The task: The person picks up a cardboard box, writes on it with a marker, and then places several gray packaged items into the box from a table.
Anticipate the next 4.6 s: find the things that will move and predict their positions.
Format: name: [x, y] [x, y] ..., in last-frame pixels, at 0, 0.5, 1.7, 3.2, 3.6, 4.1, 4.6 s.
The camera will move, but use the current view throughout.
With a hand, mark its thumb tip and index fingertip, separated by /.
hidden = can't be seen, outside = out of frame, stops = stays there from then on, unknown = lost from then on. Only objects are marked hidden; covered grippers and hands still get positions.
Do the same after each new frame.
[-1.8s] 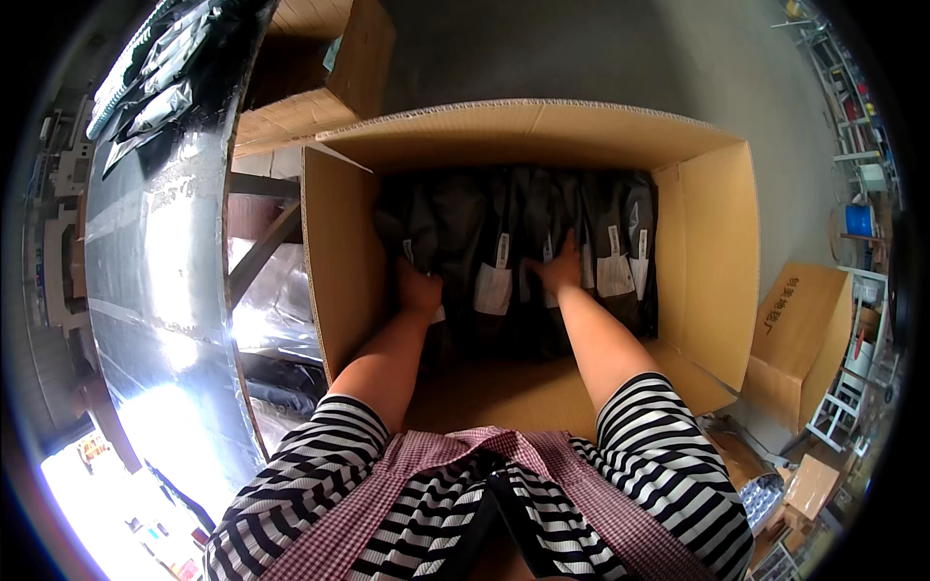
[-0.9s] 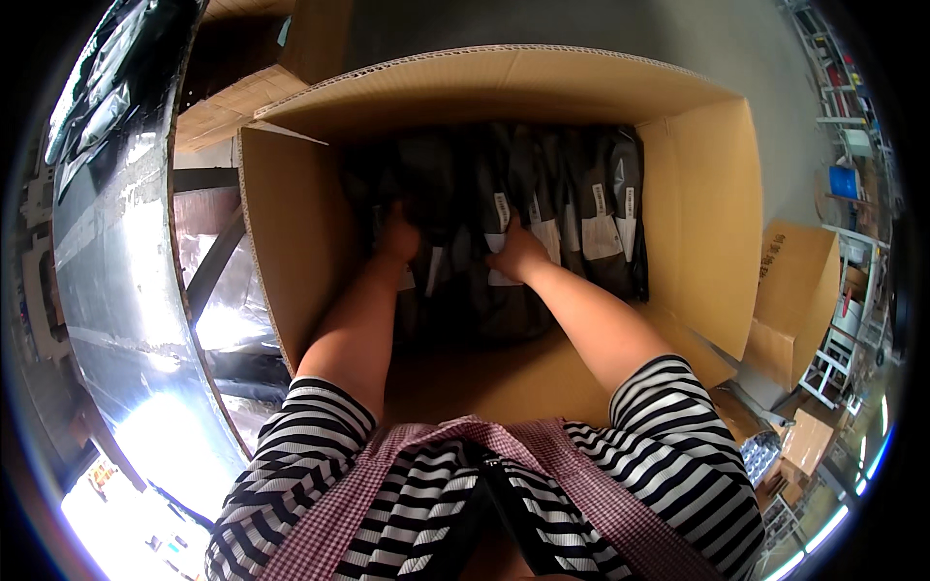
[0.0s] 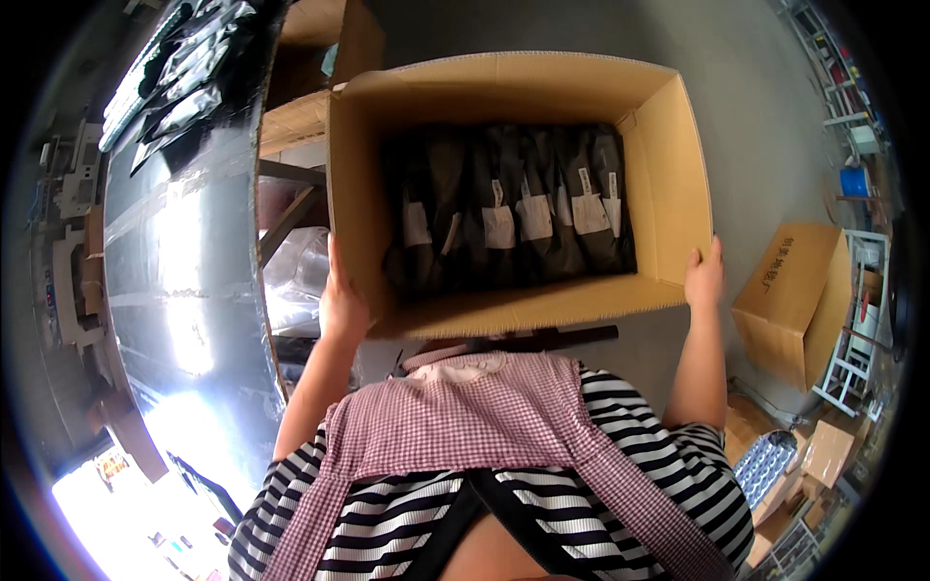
large open cardboard box: [511, 200] [498, 142] [500, 80] stops
cart with dark handle: [545, 341] [533, 286] hidden hidden hidden hidden [541, 207]
pair of gray labeled packages: [177, 128] [177, 128] [172, 126] [158, 175] [151, 154] outside [532, 60]
pair of gray labeled packages: [196, 80] [196, 80] [210, 59] [228, 81] [205, 87] [551, 9] [591, 59]
left hand: [355, 281]/[328, 237] [341, 218]/[318, 164] [204, 116]/[190, 151] [207, 193]/[189, 193] [179, 184]/[183, 179] [431, 14]/[448, 28] [563, 109]/[532, 104]
right hand: [693, 248]/[714, 234] [683, 201]/[702, 187] [244, 65]/[239, 24] [266, 108]/[274, 78] [232, 124]/[247, 101] [575, 66]/[577, 65] [578, 109]/[604, 104]

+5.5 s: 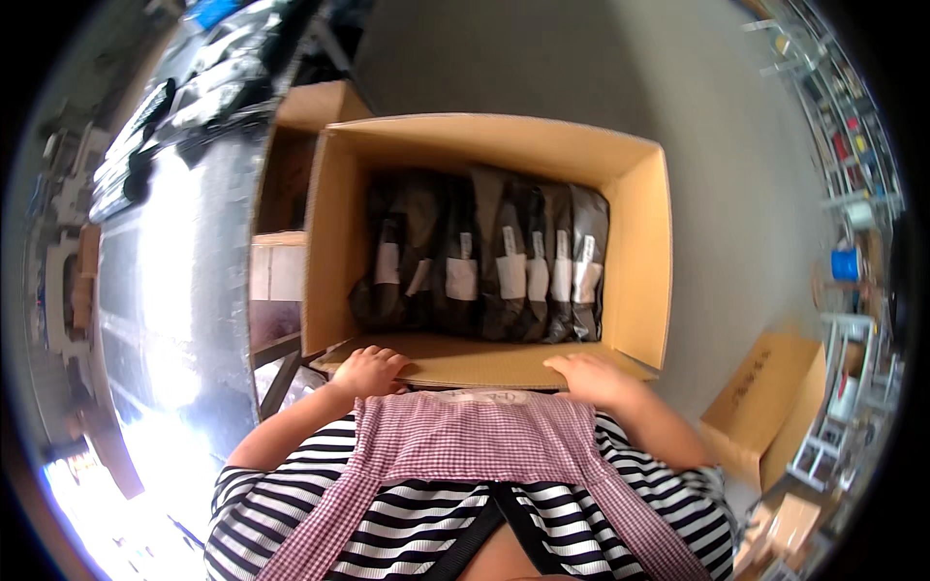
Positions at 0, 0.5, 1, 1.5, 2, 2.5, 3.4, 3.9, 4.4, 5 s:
large open cardboard box: [487, 254] [500, 219] [498, 157] [499, 132] [504, 138] [504, 138] [504, 138] [504, 138] [504, 138] [532, 128]
cart with dark handle: [501, 370] [498, 352] [511, 297] [502, 273] hidden hidden hidden [498, 281] stops
pair of gray labeled packages: [210, 95] [210, 95] [210, 95] [203, 115] [203, 112] [197, 125] [192, 139] [304, 44] [478, 139] [495, 176]
pair of gray labeled packages: [245, 26] [245, 26] [245, 26] [245, 26] [253, 29] [241, 43] [257, 75] [513, 64] [573, 143] [577, 172]
left hand: [408, 384]/[410, 362] [419, 324]/[413, 310] [404, 273]/[426, 245] [253, 68]/[236, 76] [256, 79]/[241, 82] [249, 104]/[235, 103] [207, 136]/[199, 137] [292, 55]/[319, 45] [503, 148]/[481, 133] [453, 221]/[454, 205]
right hand: [553, 390]/[553, 360] [557, 349]/[575, 342] [538, 280]/[559, 278] [497, 178]/[510, 167] [282, 14]/outside [269, 68]/[286, 46] [260, 92]/[278, 90] [512, 127]/[532, 120] [559, 182]/[591, 186] [580, 260]/[586, 242]

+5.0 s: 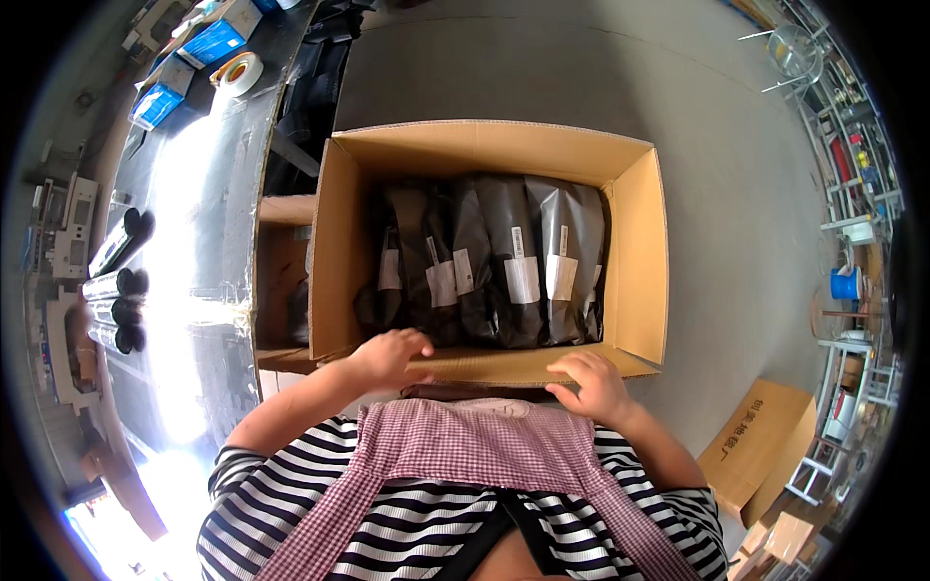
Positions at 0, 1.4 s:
large open cardboard box: [488, 254] [515, 265]
cart with dark handle: [487, 392] [590, 343]
left hand: [428, 375]/[428, 351] [349, 398]/[357, 390]
right hand: [550, 396]/[555, 375] [555, 361]/[564, 349]

